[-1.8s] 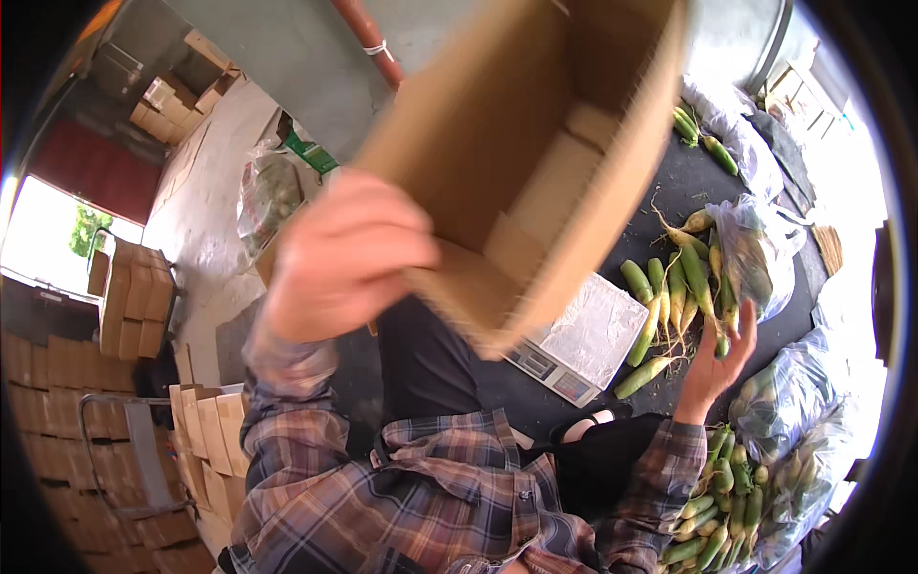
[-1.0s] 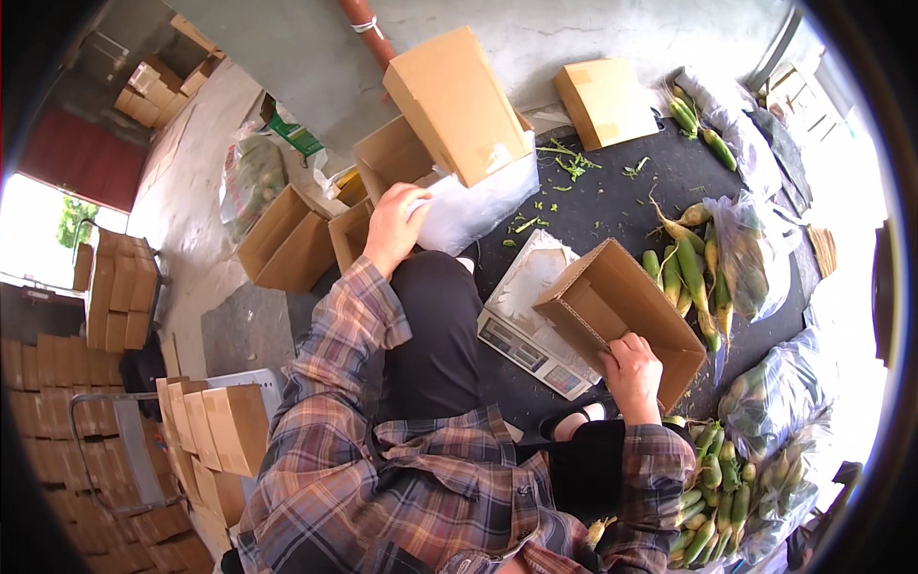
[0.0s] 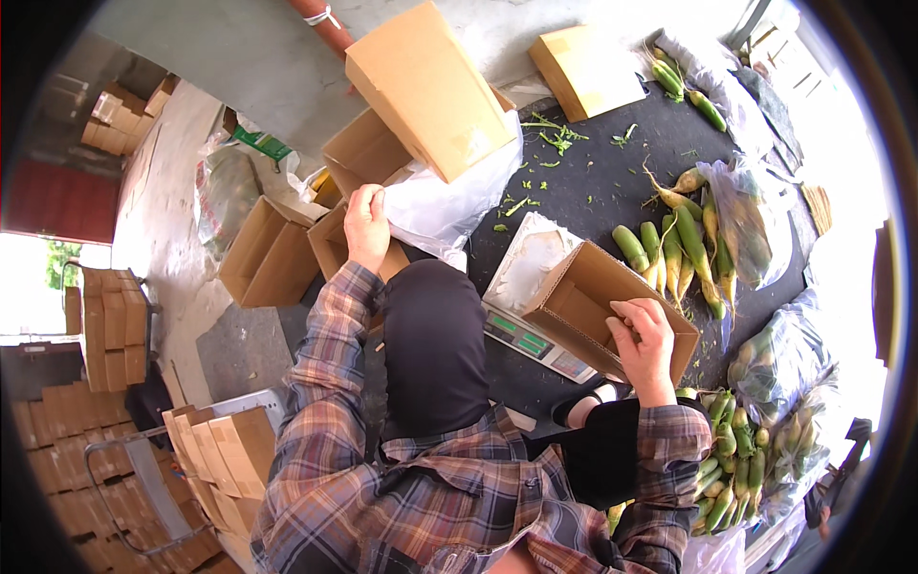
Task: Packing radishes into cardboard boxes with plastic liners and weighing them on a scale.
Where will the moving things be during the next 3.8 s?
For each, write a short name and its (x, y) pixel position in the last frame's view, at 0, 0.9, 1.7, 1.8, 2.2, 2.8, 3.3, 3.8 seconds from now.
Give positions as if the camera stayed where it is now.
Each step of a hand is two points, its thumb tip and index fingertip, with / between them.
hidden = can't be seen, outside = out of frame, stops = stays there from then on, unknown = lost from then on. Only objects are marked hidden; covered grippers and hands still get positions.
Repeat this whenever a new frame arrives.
clear plastic liner bag: (448, 198) (462, 220) (606, 263) (626, 277) (620, 347) (613, 333) (616, 323) (632, 319)
tan cardboard box: (429, 90) (429, 90) (424, 86) (436, 89) (509, 106) stops
left hand: (387, 195)/(386, 191) (401, 213)/(406, 216) (461, 185)/(475, 168) (481, 187)/(492, 168) (568, 202)/(559, 200) (535, 282)/(531, 291) (554, 274)/(543, 279) (613, 320)/(584, 317)
right hand: (612, 325)/(617, 309) (493, 233)/(481, 230) (673, 320)/(673, 285) (690, 347)/(690, 309) (679, 391)/(681, 366) (680, 362)/(691, 341) (699, 352)/(718, 337) (596, 333)/(597, 328)

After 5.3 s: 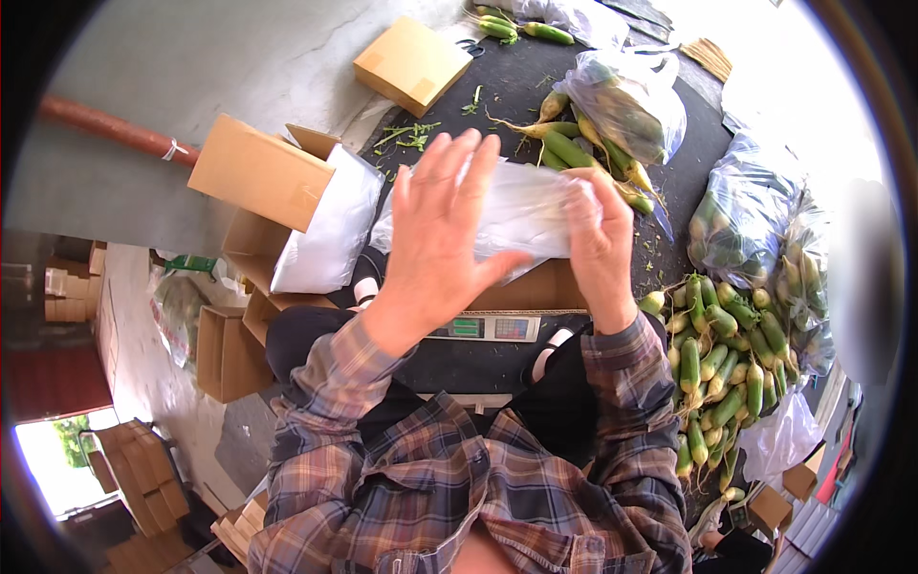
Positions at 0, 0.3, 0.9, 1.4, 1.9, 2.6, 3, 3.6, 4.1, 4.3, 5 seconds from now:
open cardboard box: (516, 280) (516, 280) (516, 280) (516, 280) (516, 280) (516, 280) (516, 280) (501, 275) (500, 271) (483, 273) (472, 271)
clear plastic liner bag: (509, 212) (455, 158) (466, 233) (507, 335) (496, 329) (467, 285) (482, 280) (499, 279) (498, 277) (481, 279) (470, 278)
left hand: (494, 234)/(471, 145) (291, 136)/(310, 82) (272, 262)/(270, 231) (339, 272)/(355, 307) (386, 265)/(400, 294) (390, 231)/(391, 250) (388, 218)/(390, 212) (434, 243)/(433, 218) (416, 232)/(427, 222) (391, 247)/(406, 241) (394, 279)/(377, 227)
right hand: (566, 187)/(558, 184) (614, 190)/(604, 159) (645, 274)/(635, 240) (674, 312)/(667, 282) (494, 327)/(491, 316) (472, 289)/(474, 270) (432, 333)/(434, 306) (573, 241)/(582, 238) (557, 326)/(590, 287) (536, 321)/(571, 284) (644, 242)/(644, 234)

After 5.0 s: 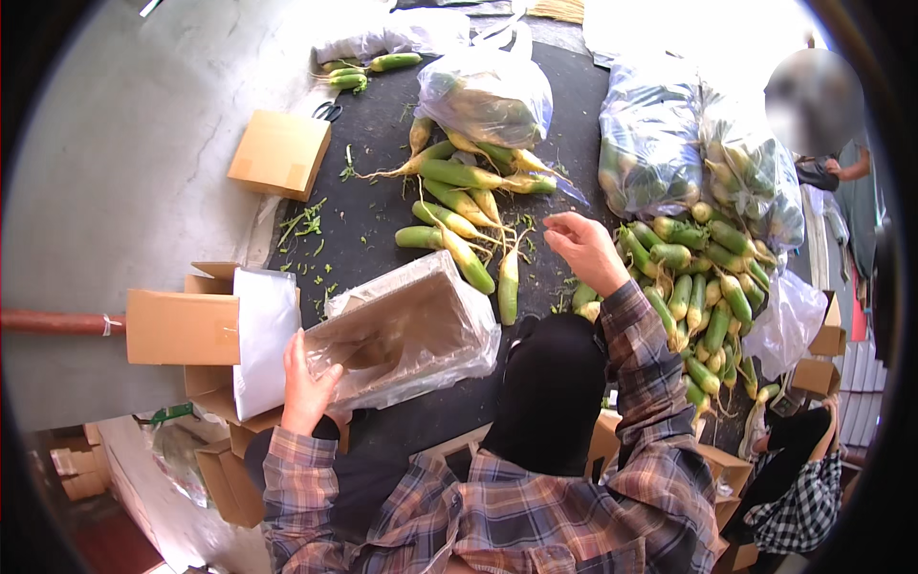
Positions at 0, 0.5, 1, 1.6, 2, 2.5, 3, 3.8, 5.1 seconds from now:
open cardboard box: (399, 336) (393, 307) (399, 325) (402, 327) (401, 326) (401, 326) (401, 331) (405, 334) (401, 339)
plastic bag of radishes: (485, 96) (485, 96) (490, 93) (525, 92) (511, 104) stops
large green and yellow radish: hidden (469, 140) (469, 140) (469, 140) (469, 140) (462, 137) (515, 204) (518, 223) (518, 223)
green and yellow radish: hidden hidden hidden hidden hidden hidden (485, 150) (485, 150) (478, 168)
right hand: (549, 237)/(547, 227) (512, 162)/(514, 168) (536, 118)/(537, 127) (583, 136)/(587, 136) (498, 169)/(507, 170) (481, 169)/(489, 168) (562, 241)/(567, 243) (558, 238)/(564, 240) (489, 179)/(497, 187)

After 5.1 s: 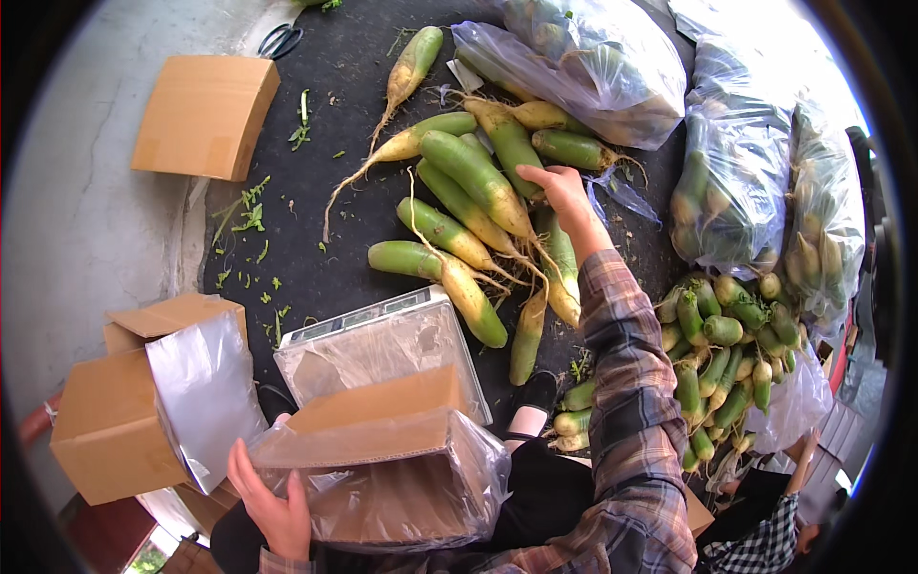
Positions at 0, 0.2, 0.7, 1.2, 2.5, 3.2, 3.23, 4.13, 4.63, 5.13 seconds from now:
open cardboard box: (380, 465) (385, 463) (395, 464) (401, 467) (384, 479) (382, 493) (385, 498) (381, 473) stops
clear plastic liner bag: (387, 478) (392, 477) (399, 477) (404, 479) (393, 488) (393, 509) (394, 512) (385, 503) (379, 509) (379, 509)
large green and yellow radish: (562, 276) (562, 276) (562, 276) (562, 276) (624, 265) outside (396, 565) (398, 430) stops
green and yellow radish: (508, 146) (536, 180) (583, 255) (604, 238) (595, 228) stops
left hand: (289, 480)/(239, 443) (292, 482)/(242, 445) (296, 486)/(244, 451) (298, 486)/(247, 450) (295, 497)/(246, 457) (281, 490)/(251, 459) (280, 492)/(249, 462) (293, 474)/(263, 439) (268, 484)/(229, 465) (242, 471)/(217, 445)
right hand: (524, 171)/(530, 179) (574, 203)/(564, 213) (630, 289)/(611, 289) (626, 295)/(634, 279) (710, 272)/(694, 263) outside outside (481, 457)/(467, 450) (443, 482)/(426, 461) (503, 385)/(504, 332)

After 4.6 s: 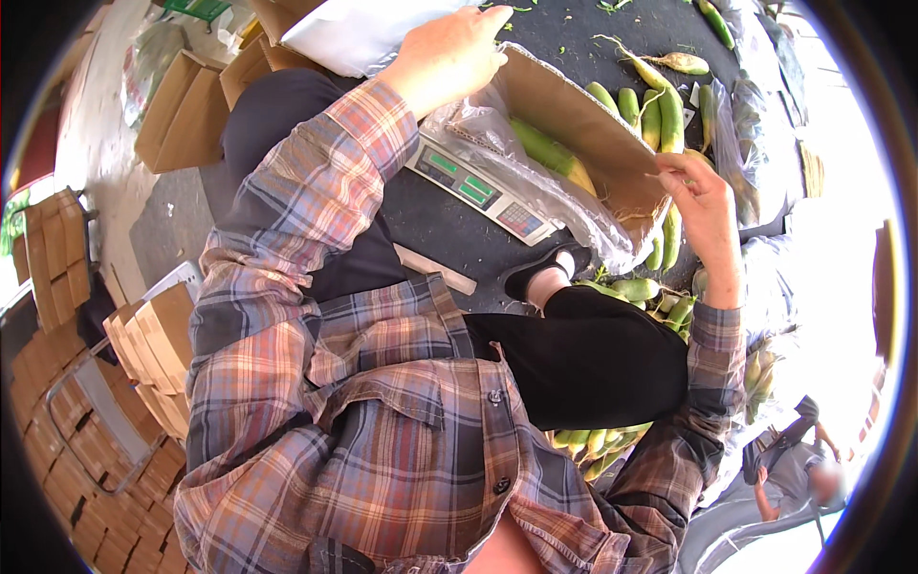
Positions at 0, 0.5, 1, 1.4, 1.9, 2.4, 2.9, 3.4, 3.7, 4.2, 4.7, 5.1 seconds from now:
clear plastic liner bag: (542, 172) (542, 172) (564, 168) (650, 165) (716, 159) (631, 157) (569, 157) (649, 160) (661, 152) (656, 148) (597, 176) (581, 175)
left hand: (504, 55)/(504, 14) (499, 28)/(471, 2) (464, 60)/(471, 82) (499, 13)/(506, 37) (603, 136)/(638, 128) (558, 141)/(553, 125) (487, 105)/(479, 106) (576, 101)/(571, 124) (567, 80)/(565, 102) (595, 133)/(590, 151) (531, 128)/(511, 133) (568, 207)/(595, 203)
right hand: (666, 177)/(662, 160) (715, 171)/(710, 163) (662, 210)/(649, 215) (727, 196)/(710, 203) (626, 137)/(649, 63) (592, 132)/(569, 87) (594, 230)/(580, 224) (637, 139)/(607, 93) (659, 130)/(628, 82) (609, 141)/(595, 108) (649, 201)/(637, 196) (643, 176)/(651, 172)

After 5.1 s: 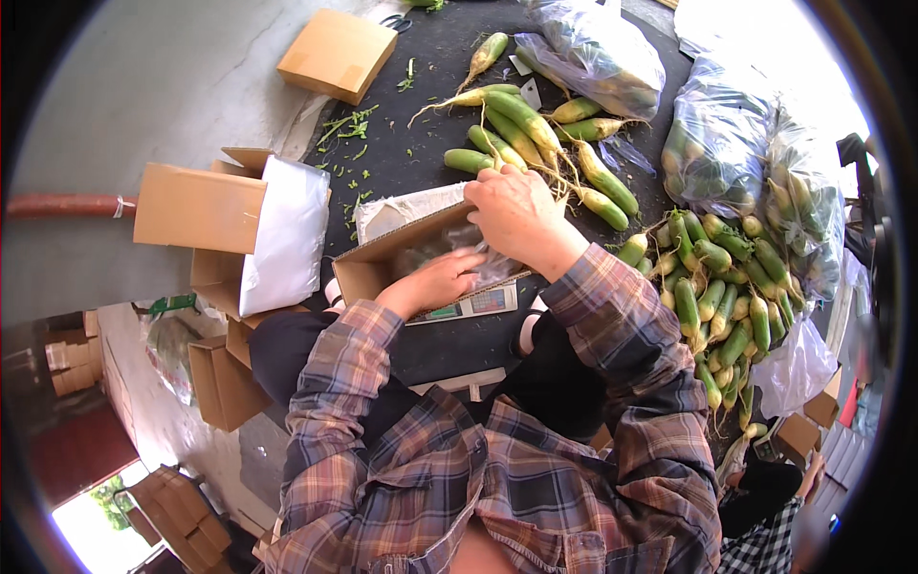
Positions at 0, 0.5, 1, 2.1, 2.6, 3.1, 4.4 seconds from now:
open cardboard box: (430, 258) (430, 258) (438, 230) (728, 436) (674, 495) (658, 489) hidden
clear plastic liner bag: (452, 255) (453, 264) (452, 224) (729, 433) (692, 509) hidden hidden
tan cardboard box: (199, 208) (199, 208) (199, 208) (199, 208) (199, 208) (199, 208) (333, 180)
left hand: (476, 277)/(494, 253) (442, 268)/(448, 255) (302, 208)/(307, 190) (309, 185)/(317, 171) (329, 188)/(337, 174) (344, 205)/(350, 193) (433, 255)/(425, 255)
right hand: (478, 215)/(483, 205) (473, 256)/(482, 238) (418, 269)/(418, 263) (724, 473)/(727, 463) (677, 548)/(673, 532) (642, 548)/(646, 536) (501, 173)/(492, 157)

